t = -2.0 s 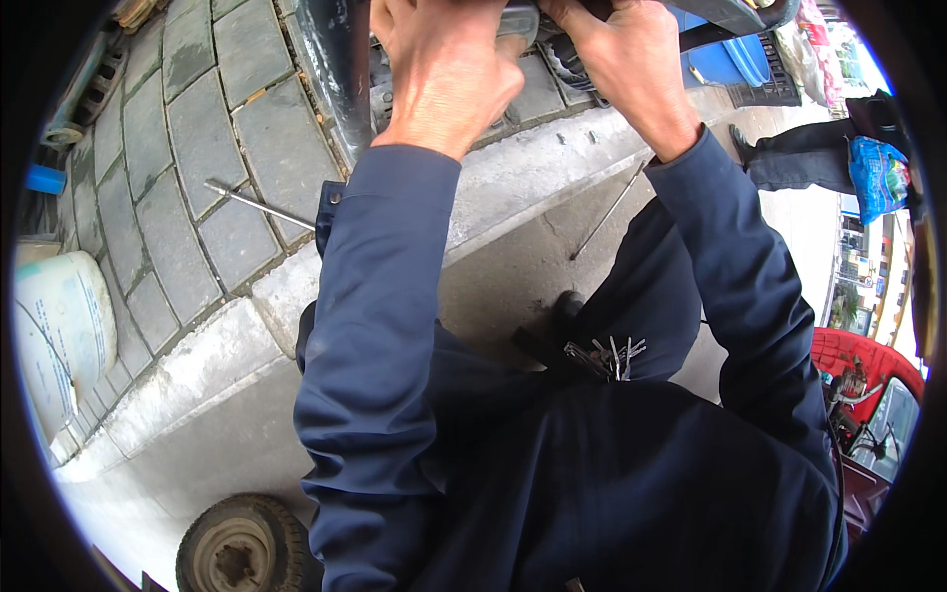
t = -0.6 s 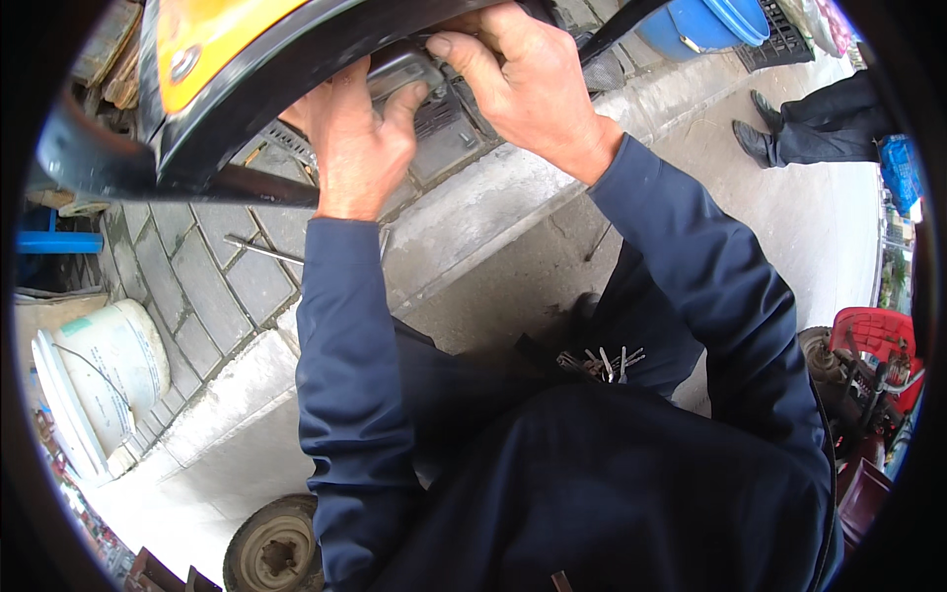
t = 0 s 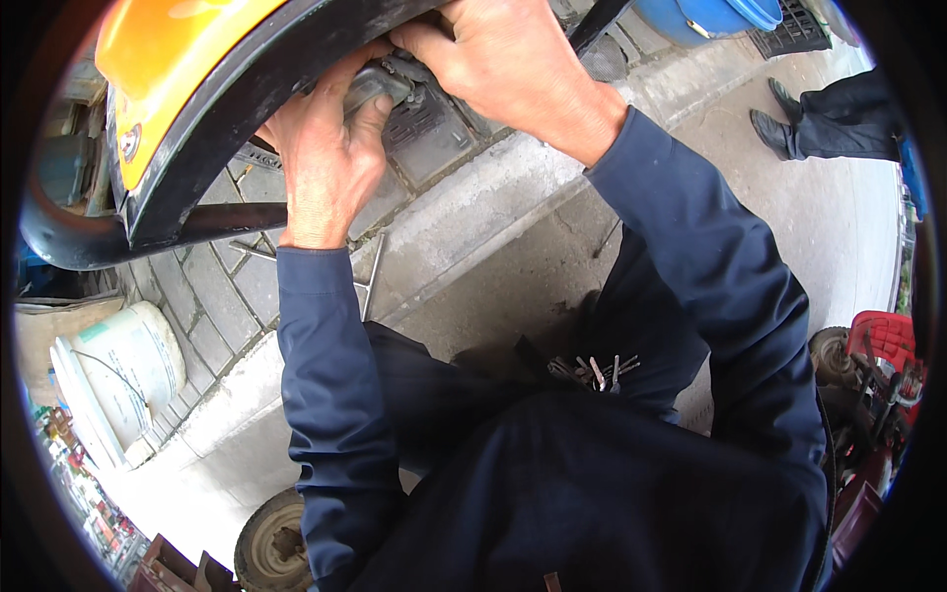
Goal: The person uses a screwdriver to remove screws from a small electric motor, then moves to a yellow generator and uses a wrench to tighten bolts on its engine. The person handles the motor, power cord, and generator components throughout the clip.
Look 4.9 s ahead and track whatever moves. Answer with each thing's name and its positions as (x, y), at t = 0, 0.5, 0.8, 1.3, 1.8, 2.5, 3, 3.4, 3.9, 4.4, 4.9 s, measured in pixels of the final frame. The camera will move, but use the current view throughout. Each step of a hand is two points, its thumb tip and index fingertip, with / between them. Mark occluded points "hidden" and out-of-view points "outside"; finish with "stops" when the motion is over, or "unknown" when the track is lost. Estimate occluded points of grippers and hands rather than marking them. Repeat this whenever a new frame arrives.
small steel bolt: hidden hidden hidden hidden hidden (442, 32) (435, 63) (423, 54) (409, 44) hidden hidden
left hand: (392, 105)/(383, 50) (403, 105)/(376, 62) (406, 99)/(380, 57) (407, 101)/(372, 57) (406, 99)/(339, 47) (399, 102)/(354, 44) (387, 91)/(357, 39) (379, 95)/(357, 44) (390, 92)/(349, 33) (381, 84)/(322, 37) (388, 85)/(328, 33)
right hand: (415, 21)/(404, 4) (417, 41)/(394, 17) (398, 37)/(368, 8) (409, 38)/(381, 16) (441, 44)/(422, 15) (447, 41)/(445, 20) (452, 69)/(444, 62) (525, 34)/(498, 21) (424, 39)/(418, 39) (396, 26)/(392, 14) (409, 20)/(413, 15)

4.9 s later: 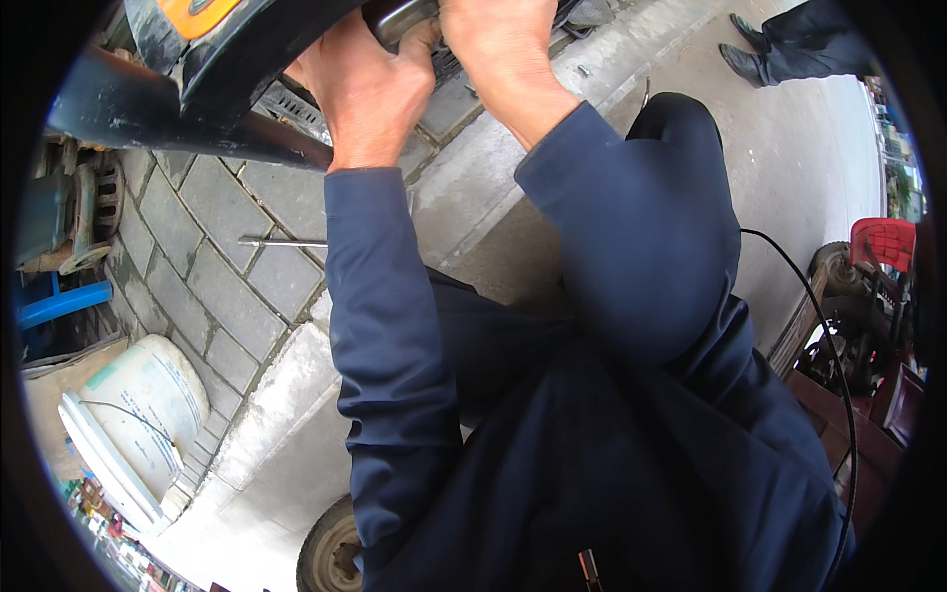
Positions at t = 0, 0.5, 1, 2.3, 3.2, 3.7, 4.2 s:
T-handle socket wrench: (647, 92) (647, 92) (647, 92) (647, 92) (626, 160) (684, 62) (654, 47)
silver engine valve cover: (404, 19) (411, 16) (406, 15) (417, 20) (409, 42) (413, 29) (413, 27)
left hand: (426, 23)/outside (433, 20)/outside (434, 14)/outside (430, 29)/outside (438, 33)/(385, 11) (450, 31)/outside (444, 33)/outside
right hand: outside outside outside outside (624, 132)/(627, 137) (783, 78)/(747, 57) (741, 80)/(690, 41)

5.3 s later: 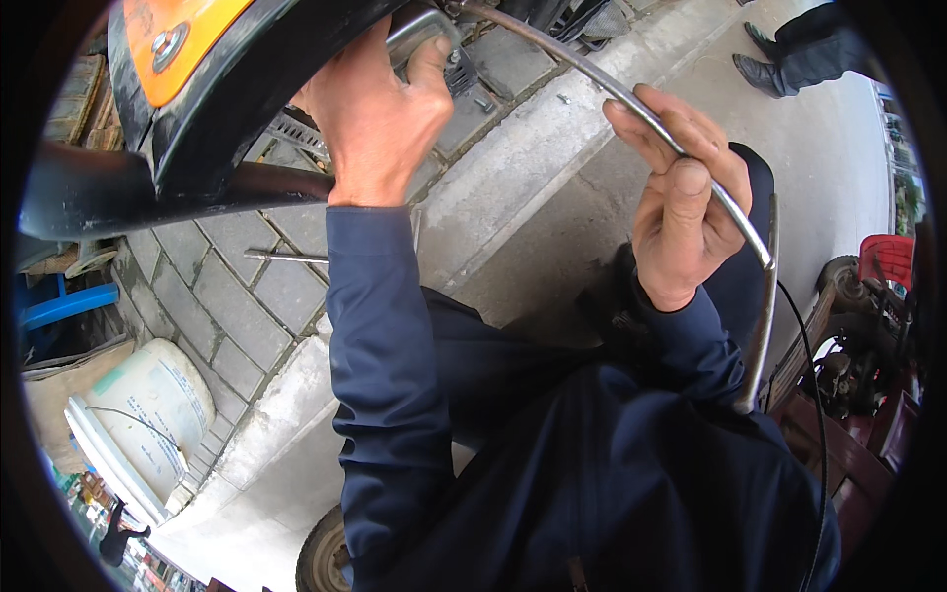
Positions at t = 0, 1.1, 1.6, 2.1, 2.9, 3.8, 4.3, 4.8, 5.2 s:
T-handle socket wrench: (651, 118) (655, 115) (650, 105) (650, 101) (654, 84) (699, 104) (601, 196) (569, 247) (569, 247)
silver engine valve cover: (422, 36) (423, 33) (423, 33) (421, 31) (424, 31) (418, 39) (419, 44) (413, 60) (397, 62)
left hand: (429, 49)/(384, 0) (438, 45)/outside (438, 42)/outside (439, 40)/outside (437, 42)/outside (452, 49)/(387, 3) (455, 56)/(358, 21) (443, 67)/(294, 63) (411, 59)/(321, 111)
right hand: (694, 169)/(672, 114) (652, 107)/(658, 95) (648, 92)/(647, 86) (639, 92)/(647, 74) (649, 62)/(641, 65) (774, 145)/(731, 112) (612, 168)/(610, 184) (598, 148)/(604, 148) (573, 105)/(577, 94)

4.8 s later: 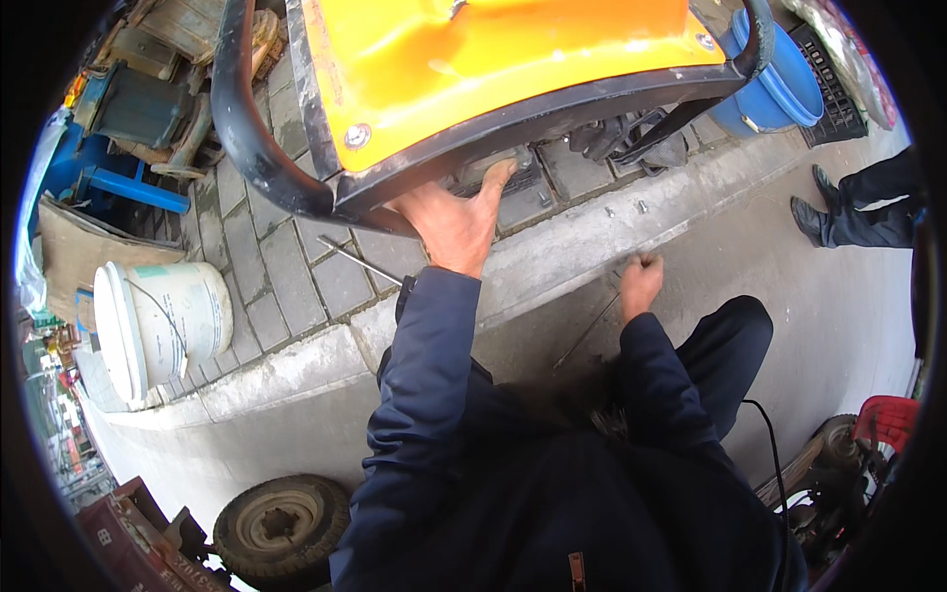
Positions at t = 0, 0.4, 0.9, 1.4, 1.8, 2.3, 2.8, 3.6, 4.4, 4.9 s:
small steel bolt: (610, 212) (611, 212) (611, 208) (481, 190) (463, 185) (460, 181) (465, 180) hidden hidden hidden
left hand: (514, 169)/(414, 130) (495, 154)/(421, 164) (500, 155)/(426, 164) (466, 167)/(450, 165) (429, 177)/(448, 172) (444, 180)/(463, 181) (451, 185)/(470, 192) (448, 182)/(473, 182) stops
right hand: (632, 259)/(638, 261) (617, 219)/(624, 210) (608, 209)/(615, 203) (492, 188)/(488, 198) (482, 180)/(482, 197) (476, 177)/(468, 190) (483, 172)/(471, 184) (473, 175)/(466, 192) (476, 174)/(482, 188) (472, 176)/(479, 192)

